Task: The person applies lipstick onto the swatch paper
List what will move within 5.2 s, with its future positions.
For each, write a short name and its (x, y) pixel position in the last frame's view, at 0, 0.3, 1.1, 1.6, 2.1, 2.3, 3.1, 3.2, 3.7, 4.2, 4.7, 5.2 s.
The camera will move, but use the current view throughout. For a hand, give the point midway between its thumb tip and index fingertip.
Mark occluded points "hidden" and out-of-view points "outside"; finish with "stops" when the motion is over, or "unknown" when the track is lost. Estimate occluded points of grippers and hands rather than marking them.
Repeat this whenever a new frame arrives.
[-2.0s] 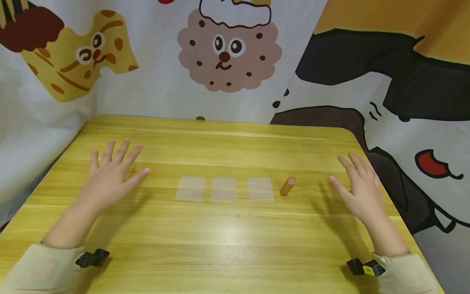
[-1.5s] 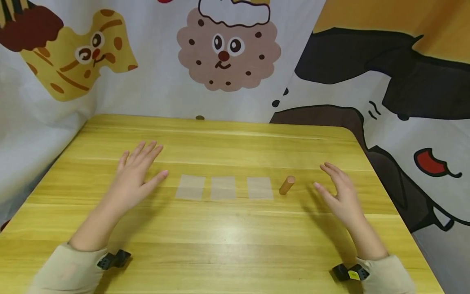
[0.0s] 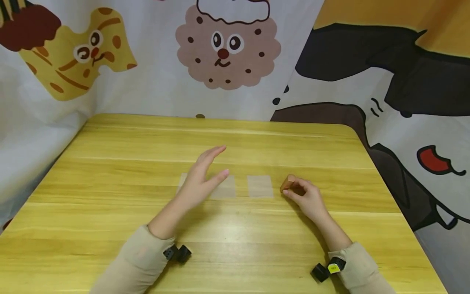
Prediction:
red lipstick tube: (285, 188) (285, 188) (280, 192) (275, 195) (271, 197) (271, 198) (270, 198) (270, 198) (271, 198) (274, 193) stops
brown lipstick cap: (289, 181) (289, 180) (283, 184) (275, 187) (268, 188) (266, 189) (264, 189) (264, 189) (264, 188) (251, 167) (229, 152) (203, 139)
left hand: (228, 158) (239, 160) unknown
right hand: (287, 189) (288, 189) (283, 192) (276, 196) (272, 200) (271, 201) (270, 201) (271, 201) (272, 201) (276, 199) stops

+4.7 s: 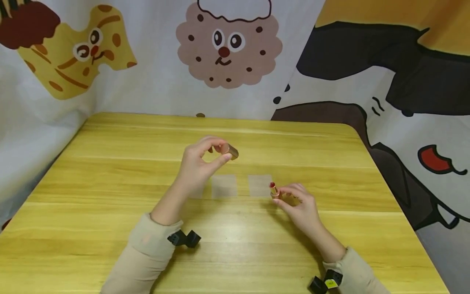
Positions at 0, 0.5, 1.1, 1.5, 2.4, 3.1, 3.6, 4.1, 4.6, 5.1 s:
brown lipstick cap: (230, 151) (204, 138) (187, 136) (186, 141) (184, 152) (184, 154) stops
left hand: (231, 152) (206, 138) (191, 135) (189, 140) (188, 150) (188, 154) (188, 156) (188, 155) (187, 144) (199, 139)

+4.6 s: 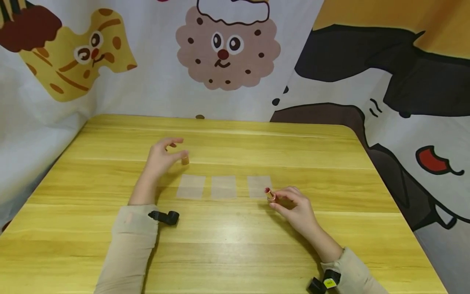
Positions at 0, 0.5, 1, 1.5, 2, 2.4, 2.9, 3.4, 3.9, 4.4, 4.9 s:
left hand: (186, 145) (199, 140) (226, 152) (245, 170) (255, 181) (262, 187) (267, 196) (268, 197) (268, 199) stops

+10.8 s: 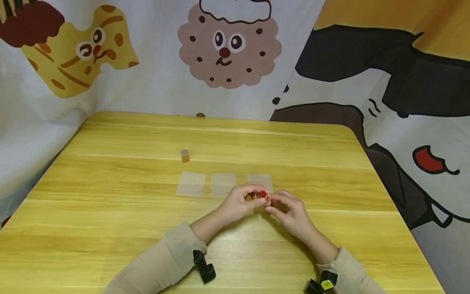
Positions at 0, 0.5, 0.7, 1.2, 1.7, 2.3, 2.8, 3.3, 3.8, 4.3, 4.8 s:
left hand: (269, 199) (269, 197) (268, 197) (267, 197) (260, 193) (225, 182) (202, 175) (188, 175) (187, 179) (187, 183) (187, 183)

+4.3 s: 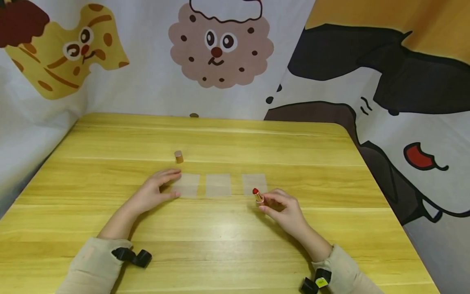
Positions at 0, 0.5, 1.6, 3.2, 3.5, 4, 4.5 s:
red lipstick tube: (258, 197) (258, 195) (244, 181) (203, 178) (201, 180) stops
right hand: (262, 205) (261, 204) (247, 185) (204, 178) (202, 180) stops

